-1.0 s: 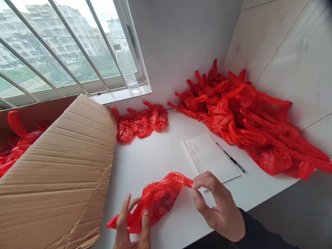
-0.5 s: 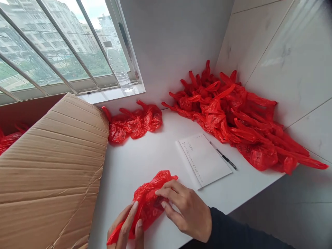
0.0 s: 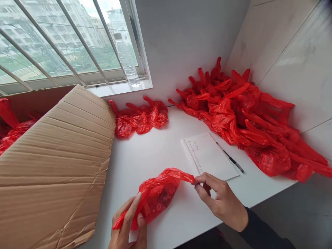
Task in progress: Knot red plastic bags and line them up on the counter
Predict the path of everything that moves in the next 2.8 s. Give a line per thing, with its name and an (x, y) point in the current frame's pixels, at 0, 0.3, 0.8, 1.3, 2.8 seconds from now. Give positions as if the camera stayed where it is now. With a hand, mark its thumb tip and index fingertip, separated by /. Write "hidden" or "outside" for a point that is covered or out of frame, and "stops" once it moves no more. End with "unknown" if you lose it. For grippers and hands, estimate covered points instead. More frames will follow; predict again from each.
red plastic bag with packets inside: (155, 196) (151, 204) (161, 206) (164, 205) (165, 205)
right hand: (197, 187)/(192, 189) (164, 197)/(156, 187) (174, 195)/(170, 197) (181, 189)/(178, 191) (187, 189)/(181, 187)

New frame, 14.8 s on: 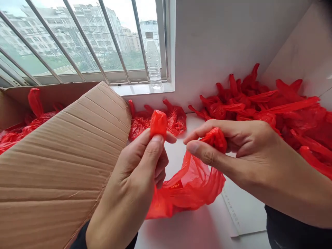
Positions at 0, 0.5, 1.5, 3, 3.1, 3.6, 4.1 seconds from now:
red plastic bag with packets inside: (188, 187) (173, 153) (172, 159) (181, 157) (181, 158) (181, 134) (183, 135)
left hand: (166, 135)/(159, 158) (189, 159)/(193, 140) (179, 130)/(184, 139) (165, 148)/(169, 156) (164, 149)/(165, 159) (167, 125)/(156, 143) (155, 120)/(149, 139)
right hand: (188, 148)/(194, 157) (173, 138)/(169, 137) (185, 129)/(186, 134) (192, 130)/(191, 132) (193, 129)/(192, 132) (189, 107)/(191, 117) (194, 112)/(196, 115)

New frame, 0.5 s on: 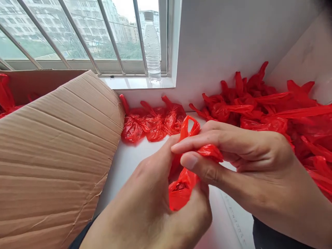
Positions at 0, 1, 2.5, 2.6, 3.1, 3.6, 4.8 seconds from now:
red plastic bag with packets inside: (183, 183) (182, 197) (186, 173) (185, 174) (189, 147) (190, 145) (178, 154)
left hand: (205, 191)/(210, 160) (190, 144)/(196, 157) (165, 162)/(170, 173) (164, 163)/(166, 177) (171, 134)/(155, 161) (154, 125)/(145, 152) (174, 144)/(171, 140)
right hand: (186, 165)/(178, 162) (202, 147)/(201, 153) (199, 136)/(197, 139) (199, 135)/(198, 139) (200, 109)/(201, 122) (201, 115)/(204, 119) (185, 129)/(183, 135)

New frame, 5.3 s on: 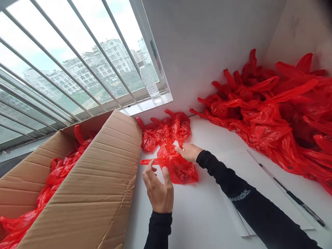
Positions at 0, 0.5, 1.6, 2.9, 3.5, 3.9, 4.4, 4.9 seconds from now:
red plastic bag with packets inside: (175, 166) (149, 160) (149, 174) (145, 165) (144, 170) stops
red plastic bag with packets inside: hidden hidden hidden hidden (217, 109) (203, 129) (179, 164) (182, 186)
large cardboard box of red bags: (86, 187) (86, 187) (71, 193) (109, 173) stops
left hand: (163, 167)/(154, 160) (155, 169)/(146, 161) (69, 205)/(37, 216) (158, 166)/(153, 159) (175, 175)/(175, 168) (174, 176)/(175, 169) (164, 176)/(165, 168) (173, 181)/(172, 173)
right hand: (172, 148)/(179, 153) (164, 164)/(165, 162) (173, 164)/(172, 166) (169, 159)/(170, 161) (199, 124)/(201, 122) unknown

